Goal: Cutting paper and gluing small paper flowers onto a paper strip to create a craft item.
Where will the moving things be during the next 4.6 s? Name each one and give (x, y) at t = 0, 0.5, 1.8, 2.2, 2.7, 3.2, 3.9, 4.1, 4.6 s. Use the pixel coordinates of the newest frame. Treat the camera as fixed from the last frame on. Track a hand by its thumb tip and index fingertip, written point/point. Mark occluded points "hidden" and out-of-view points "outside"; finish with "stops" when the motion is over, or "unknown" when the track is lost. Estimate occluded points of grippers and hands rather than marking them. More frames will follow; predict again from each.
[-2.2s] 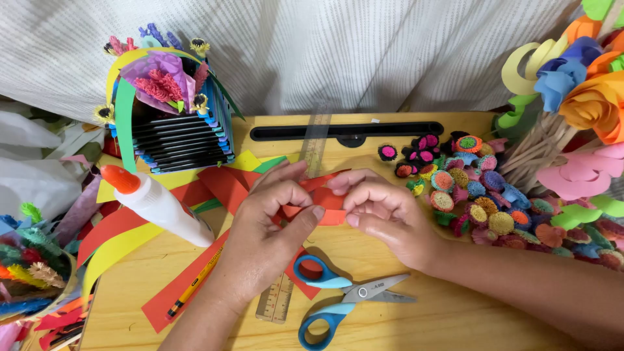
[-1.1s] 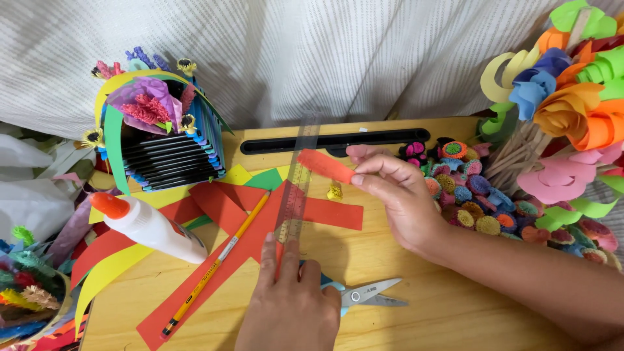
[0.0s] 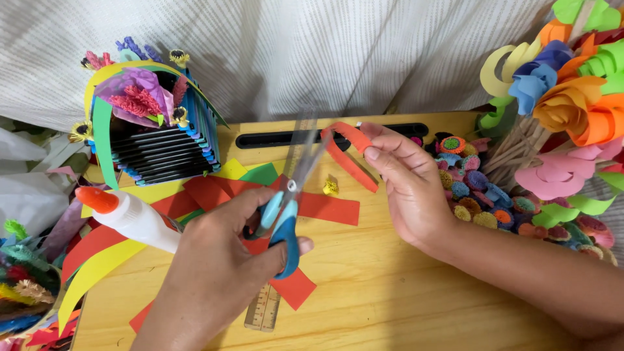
narrow orange-red paper strip: (346, 137) (330, 163) (327, 171) (328, 171) (323, 173) (316, 187) (323, 181) stops
blue-handled scissors: (289, 199) (313, 222) (320, 220) (320, 221) (313, 222) (296, 240) stops
left hand: (306, 244)/(286, 228) (299, 267)/(316, 238) (300, 271)/(328, 227) (300, 270)/(323, 226) (294, 271)/(319, 238) (267, 275)/(306, 232) (260, 284)/(304, 227) (262, 282)/(306, 229) (266, 286)/(308, 224)
right hand: (371, 155)/(372, 149) (361, 182)/(356, 174) (352, 187)/(352, 194) (352, 189)/(353, 193) (350, 193)/(349, 180) (344, 226)/(328, 206) (350, 221)/(330, 191) (343, 224)/(330, 196) (344, 223)/(331, 200)

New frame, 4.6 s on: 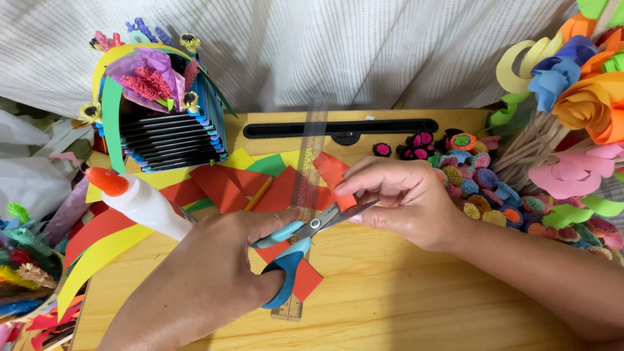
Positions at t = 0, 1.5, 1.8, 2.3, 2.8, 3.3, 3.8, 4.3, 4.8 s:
narrow orange-red paper strip: (332, 175) (333, 174) (335, 172) (335, 171) (336, 172) (336, 172) (335, 172) (336, 170) (343, 164)
blue-handled scissors: (306, 230) (307, 232) (303, 230) (307, 228) (306, 229) (307, 230) (307, 231) (294, 227) (301, 235)
left hand: (276, 277)/(317, 216) (269, 266)/(316, 219) (272, 271)/(307, 233) (277, 270)/(316, 218) (277, 272)/(320, 219) (271, 265)/(318, 232) (267, 266)/(318, 231) (259, 275)/(286, 217) (267, 280)/(299, 214)
right hand: (355, 217)/(343, 192) (349, 219)/(340, 193) (352, 216)/(343, 189) (352, 213)/(344, 187) (352, 215)/(344, 188) (351, 215)/(344, 188) (351, 216)/(343, 189) (351, 212)/(343, 185) (365, 182)/(355, 170)

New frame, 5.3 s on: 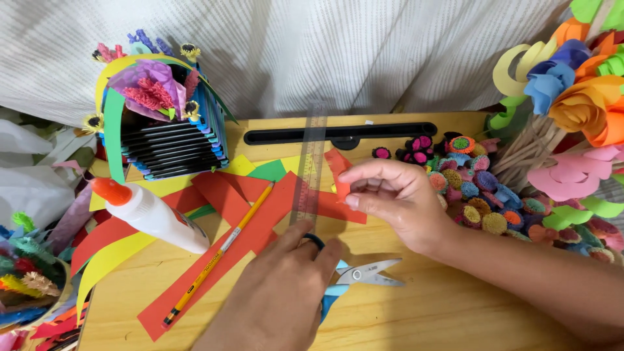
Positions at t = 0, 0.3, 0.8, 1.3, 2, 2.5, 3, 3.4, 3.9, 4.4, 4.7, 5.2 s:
narrow orange-red paper strip: (338, 170) (329, 178) (327, 186) (324, 186) (323, 189) (335, 189) (331, 192) (331, 192) (335, 196) stops
left hand: (304, 287)/(334, 261) (329, 264)/(326, 243) (340, 221)/(328, 226) (332, 215)/(342, 218) (330, 211)/(326, 226) (333, 217)/(340, 215) (326, 211)/(334, 216) (324, 206)/(333, 217) (327, 208)/(332, 221) (328, 209)/(330, 219) (328, 213)/(334, 217) (324, 205)/(330, 221)
right hand: (347, 202)/(344, 181) (342, 210)/(346, 170) (342, 217)/(344, 175) (340, 212)/(334, 174) (339, 222)/(329, 180) (345, 212)/(344, 210) (341, 217)/(338, 213) (339, 219)/(334, 218) (342, 217)/(338, 213) (342, 219)/(335, 219) (344, 215)/(342, 214) (342, 217)/(343, 217)

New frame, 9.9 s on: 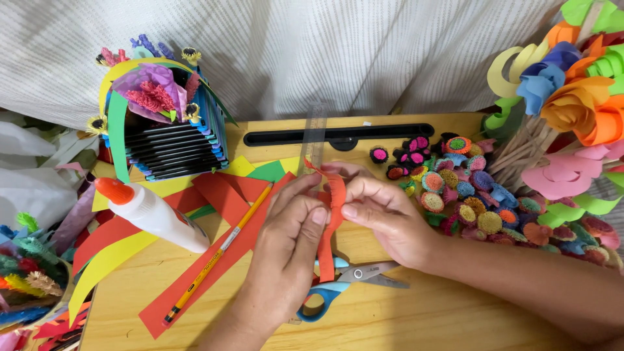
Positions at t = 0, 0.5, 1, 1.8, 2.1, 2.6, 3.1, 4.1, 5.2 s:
narrow orange-red paper strip: (335, 210) (313, 200) (324, 205) (302, 240) stops
white glue bottle with orange cap: (156, 215) (156, 215) (156, 215) (156, 215) (156, 215) (206, 165) (308, 124) (355, 111) (362, 110)
small yellow rolled paper flower: hidden (338, 182) (338, 182) (343, 202) (345, 202) (382, 187) (416, 206) stops
left hand: (321, 210)/(331, 220) (298, 197)/(299, 202) (331, 215)/(331, 195) (272, 247)/(275, 223) (147, 242)/(203, 187) (194, 183)/(223, 158) (325, 136)/(315, 118) (392, 144)/(377, 127) (396, 148)/(385, 130)
right hand: (344, 208)/(342, 214) (330, 234)/(331, 221) (343, 215)/(344, 208) (353, 203)/(338, 198) (352, 206)/(349, 201) (373, 200)/(372, 179) (405, 221)/(413, 198) stops

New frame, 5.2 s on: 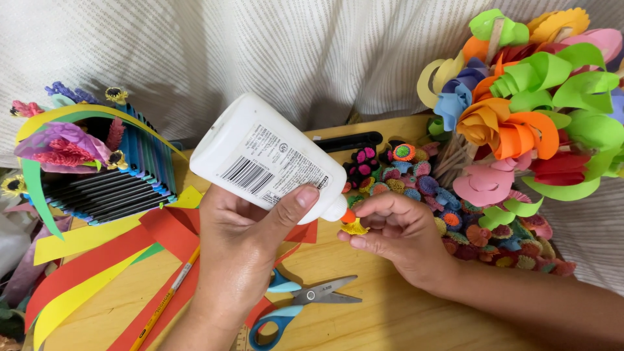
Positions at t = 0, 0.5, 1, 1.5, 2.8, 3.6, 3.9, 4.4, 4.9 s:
white glue bottle with orange cap: (269, 162) (270, 161) (291, 184) (351, 218) (354, 236) (349, 231) (347, 242) (347, 243) (359, 239)
small yellow rolled paper flower: (355, 227) (354, 226) (376, 225) hidden hidden (416, 237) (417, 236) (398, 229) (400, 236)
left hand: (312, 192)/(304, 170) (313, 192)/(301, 172) (291, 176)/(229, 155) (332, 200)/(336, 182) (370, 235)/(371, 221) (374, 233)/(365, 213) (360, 218)/(367, 201) (357, 218)/(367, 207) (357, 221)/(373, 220)
right hand: (353, 242)/(357, 217) (353, 241)/(357, 216) (359, 241)/(358, 212) (367, 252)/(365, 233) (361, 251)/(353, 212) (363, 234)/(367, 213) (364, 241)/(361, 212) (348, 250)/(343, 205) (345, 257)/(351, 227)

